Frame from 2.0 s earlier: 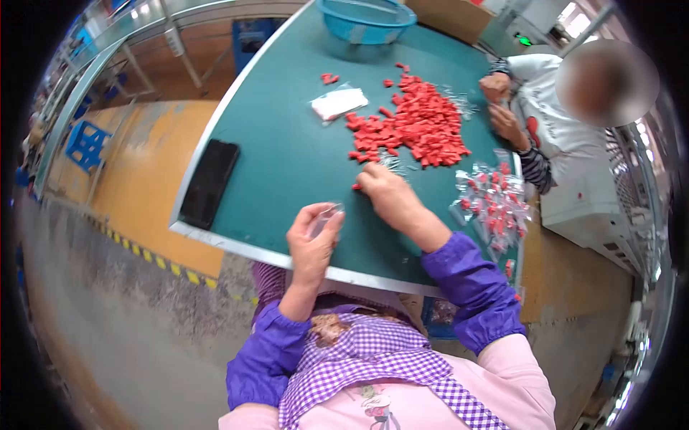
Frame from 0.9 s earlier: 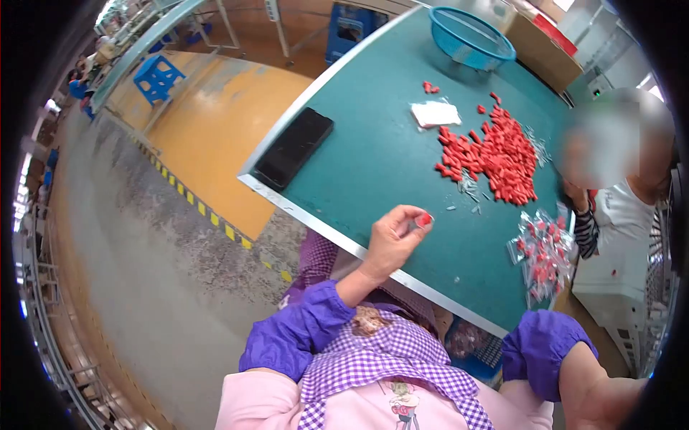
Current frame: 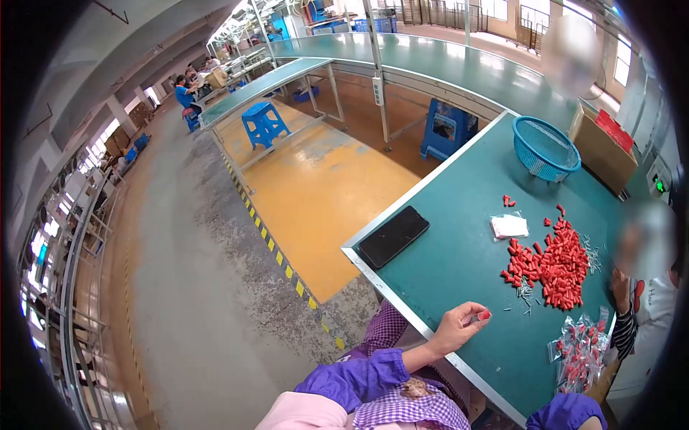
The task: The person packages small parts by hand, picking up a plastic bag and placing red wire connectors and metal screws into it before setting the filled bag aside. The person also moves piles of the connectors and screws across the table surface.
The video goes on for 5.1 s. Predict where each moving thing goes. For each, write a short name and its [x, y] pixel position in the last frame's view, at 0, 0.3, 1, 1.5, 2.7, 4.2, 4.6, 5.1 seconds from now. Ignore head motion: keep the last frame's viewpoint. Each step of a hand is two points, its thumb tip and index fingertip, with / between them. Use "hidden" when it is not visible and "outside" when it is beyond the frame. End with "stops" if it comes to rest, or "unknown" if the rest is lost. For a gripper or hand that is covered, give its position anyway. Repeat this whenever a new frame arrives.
small clear zip bag: [478, 317] [476, 318] [476, 314] [476, 313] [461, 285] [502, 318] [499, 318] [514, 343]
bunch of empty zip bags: hidden hidden hidden hidden [449, 305] [471, 310] [480, 316] [491, 336]
few red wire connectors: [484, 315] [483, 315] [480, 313] [481, 311] [464, 277] [502, 324] [504, 323] [512, 348]
left hand: [484, 322]/[486, 312] [484, 321]/[484, 311] [485, 318]/[483, 310] [487, 317]/[484, 307] [461, 279]/[469, 273] [491, 312]/[491, 304] [499, 319]/[497, 317] [508, 339]/[507, 339]

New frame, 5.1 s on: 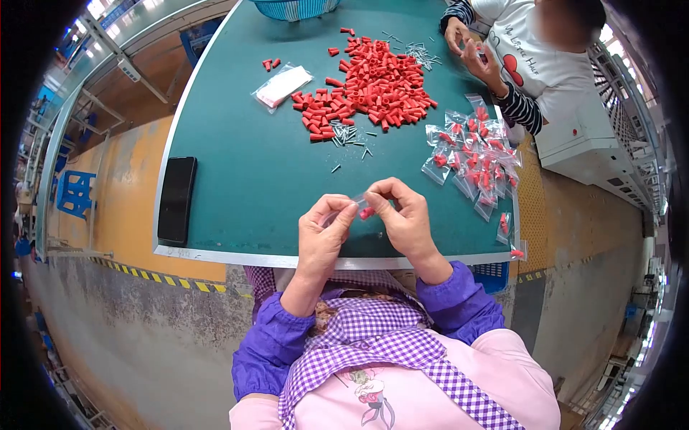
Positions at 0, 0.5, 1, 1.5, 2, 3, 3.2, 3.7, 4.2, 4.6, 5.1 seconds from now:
small clear zip bag: hidden [333, 218] [327, 202] [334, 221] [336, 218] [336, 219] [330, 216] [323, 214] [319, 217] [320, 217] [314, 207]
bunch of empty zip bags: [327, 219] [331, 226] [324, 230] [318, 243] [315, 245] hidden hidden hidden hidden hidden hidden
few metal screws: hidden hidden hidden hidden hidden hidden [361, 153] [366, 155] [337, 165] [342, 156] [344, 169]
left hand: [352, 207]/[352, 206] [313, 190]/[323, 173] [297, 193]/[311, 176] [321, 206]/[327, 201] [316, 205]/[322, 201] [324, 206]/[324, 206] [319, 210]/[319, 213] [310, 208]/[312, 209] [311, 209]/[311, 210] [314, 208]/[316, 207] [325, 202]/[322, 203]
right hand: [366, 196]/[366, 199] [401, 181]/[403, 176] [340, 197]/[338, 194] [335, 213]/[334, 221] [380, 158]/[372, 154] [360, 152]/[356, 147] [360, 147]/[363, 147] [371, 156]/[370, 151] [340, 156]/[352, 155] [349, 153]/[350, 150] [342, 165]/[343, 163]

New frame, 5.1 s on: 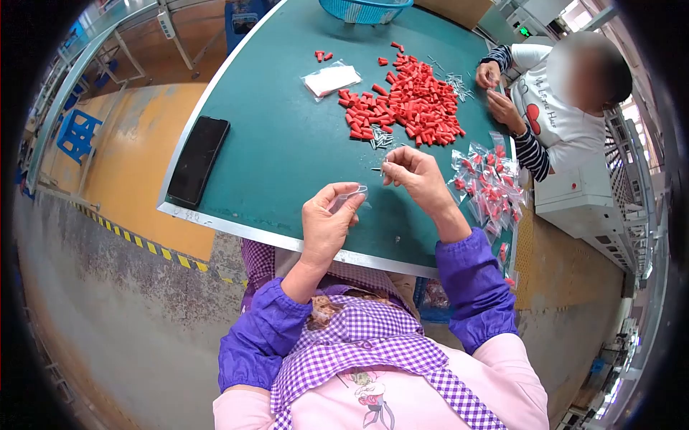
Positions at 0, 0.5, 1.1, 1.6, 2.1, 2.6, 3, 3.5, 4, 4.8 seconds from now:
small clear zip bag: [352, 198] [364, 194] [351, 194] [346, 193] [343, 182] [340, 185] [346, 189] [350, 185] [366, 191] [373, 197]
few red wire connectors: hidden hidden hidden [364, 118] [354, 167] [344, 170] [348, 185] [352, 182] [369, 195] [373, 204]
left hand: [364, 195]/[359, 195] [377, 198]/[371, 186] [370, 194]/[363, 184] [365, 193]/[359, 185] [360, 179]/[352, 172] [358, 180]/[352, 170] [358, 182]/[353, 172] [364, 182]/[356, 171] [368, 182]/[371, 166] [371, 192]/[369, 192]
right hand: [384, 166]/[383, 164] [385, 183]/[385, 179] [382, 148]/[382, 139] [370, 131]/[368, 128] [360, 161]/[358, 157] [356, 178]/[359, 167] [353, 171]/[350, 159] [362, 176]/[364, 171] [374, 174]/[370, 177] [379, 191]/[377, 191]

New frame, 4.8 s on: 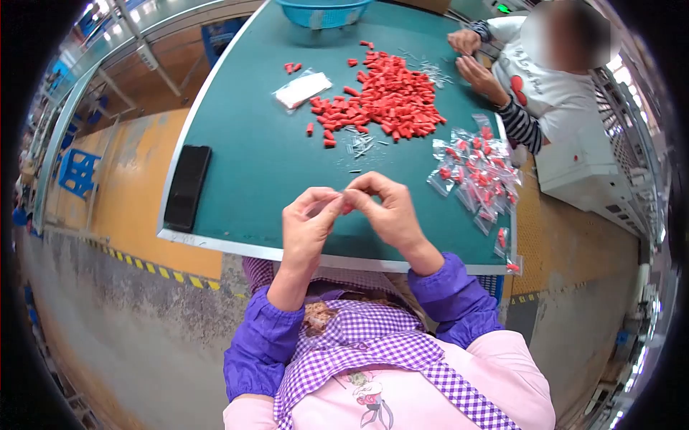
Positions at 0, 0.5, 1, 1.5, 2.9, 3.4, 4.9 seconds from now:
small clear zip bag: [344, 201] [395, 204] hidden hidden hidden hidden hidden
small clear zip bag: hidden hidden [338, 228] [336, 204] [333, 202] [334, 206] [326, 186]
bunch of empty zip bags: hidden [331, 251] [331, 242] [325, 232] hidden hidden hidden
few red wire connectors: [346, 207] [402, 213] hidden hidden hidden hidden hidden
few metal screws: hidden hidden hidden hidden [352, 132] [369, 150] hidden
left hand: [342, 197]/[341, 197] [336, 214]/[342, 200] [322, 202]/[332, 186] [313, 194]/[327, 184] [327, 186]/[326, 189] [331, 193]/[329, 196] [338, 187]/[324, 182]
right hand: [349, 194]/[348, 194] [407, 188]/[405, 188] [339, 225]/[343, 224] [352, 201]/[346, 207] [364, 146]/[364, 143] [373, 139]/[370, 140] [328, 145]/[325, 129]

